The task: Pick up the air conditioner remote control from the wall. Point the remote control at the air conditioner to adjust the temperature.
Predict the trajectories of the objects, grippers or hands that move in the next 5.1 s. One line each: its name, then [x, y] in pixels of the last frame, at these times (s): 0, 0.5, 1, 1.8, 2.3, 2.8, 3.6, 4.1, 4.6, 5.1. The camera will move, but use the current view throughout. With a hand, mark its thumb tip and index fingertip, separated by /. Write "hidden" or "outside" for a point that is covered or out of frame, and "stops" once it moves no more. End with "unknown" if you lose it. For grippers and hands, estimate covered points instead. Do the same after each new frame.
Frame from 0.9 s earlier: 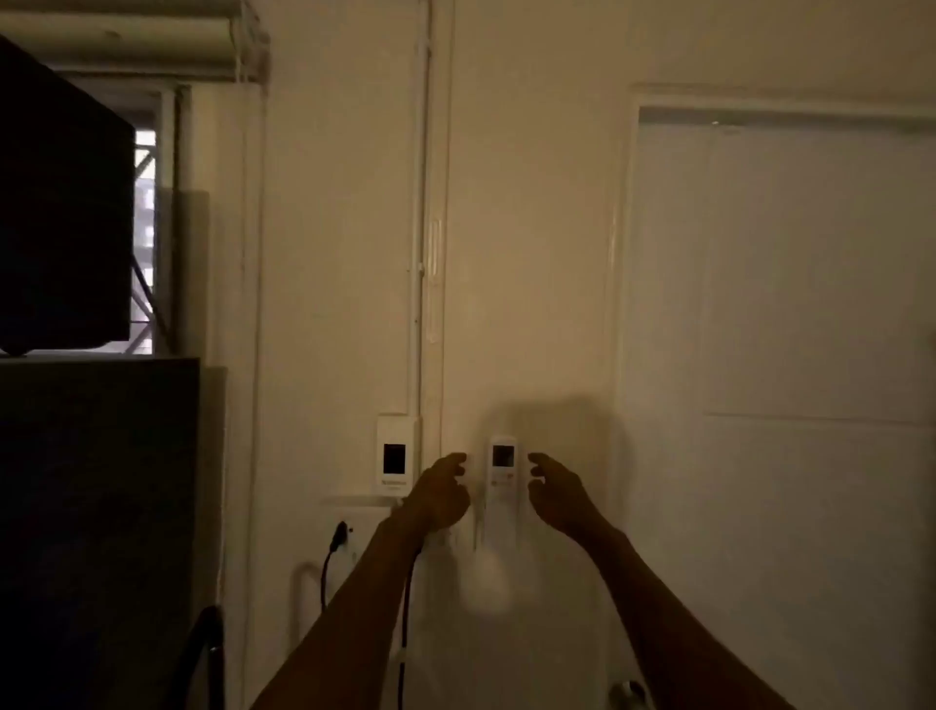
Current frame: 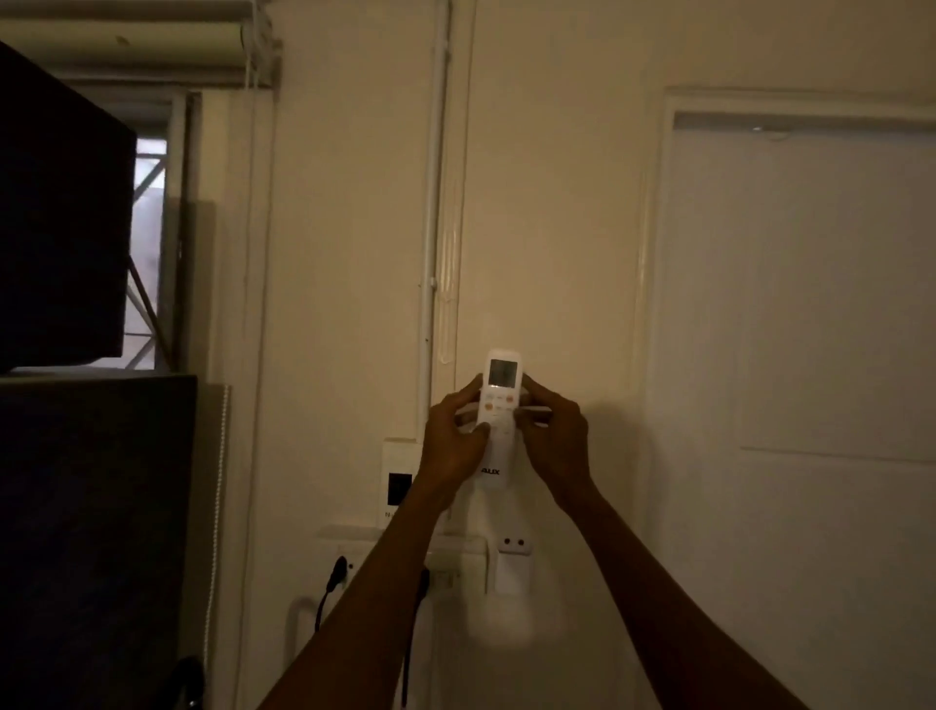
white air conditioner remote control: [497, 419] [406, 432] outside hidden hidden hidden hidden hidden hidden hidden
left hand: [490, 425]/[482, 379] [390, 427]/[392, 361] outside unknown
right hand: [512, 408]/[519, 383] [439, 410]/[444, 353] outside/[214, 491] unknown

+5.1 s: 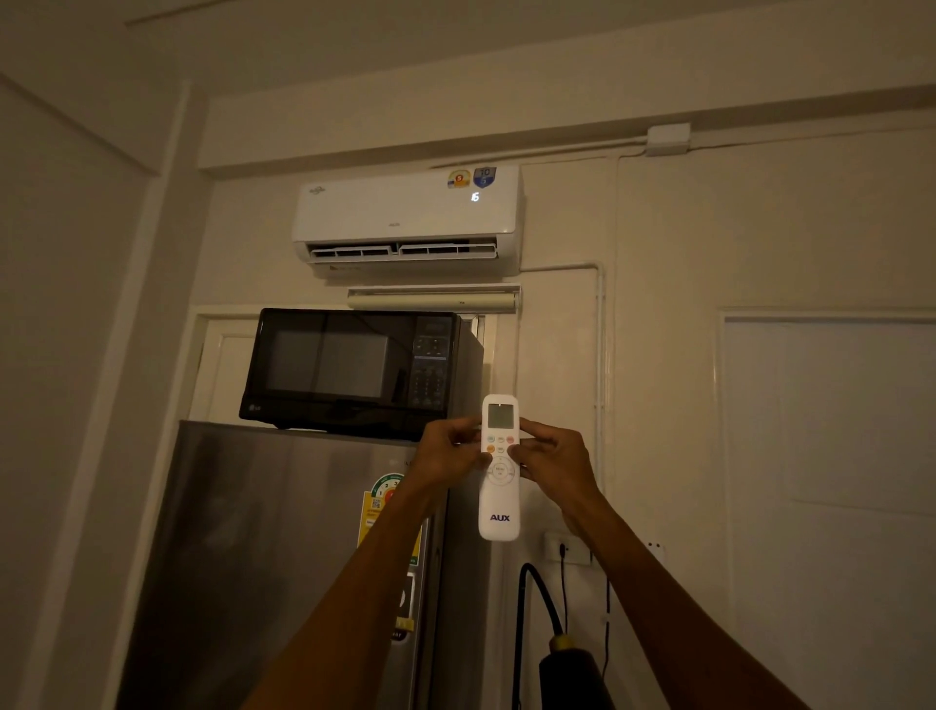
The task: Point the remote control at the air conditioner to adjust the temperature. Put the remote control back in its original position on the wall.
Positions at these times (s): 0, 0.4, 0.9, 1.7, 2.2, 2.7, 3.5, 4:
white air conditioner remote control: [500, 467] [500, 470] [498, 470] [495, 463] [511, 464] [567, 462] [670, 499] [655, 508]
left hand: [491, 453]/[492, 422] [492, 456]/[491, 422] [490, 458]/[489, 424] [488, 450]/[490, 420] [503, 455]/[502, 420] [565, 456]/[559, 424] [671, 501]/[661, 473] [652, 503]/[644, 482]
right hand: [508, 451]/[519, 421] [508, 454]/[518, 422] [506, 454]/[516, 422] [497, 454]/[501, 415] [518, 459]/[519, 418] [573, 460]/[573, 424] [674, 495]/[670, 473] [665, 500]/[662, 487]

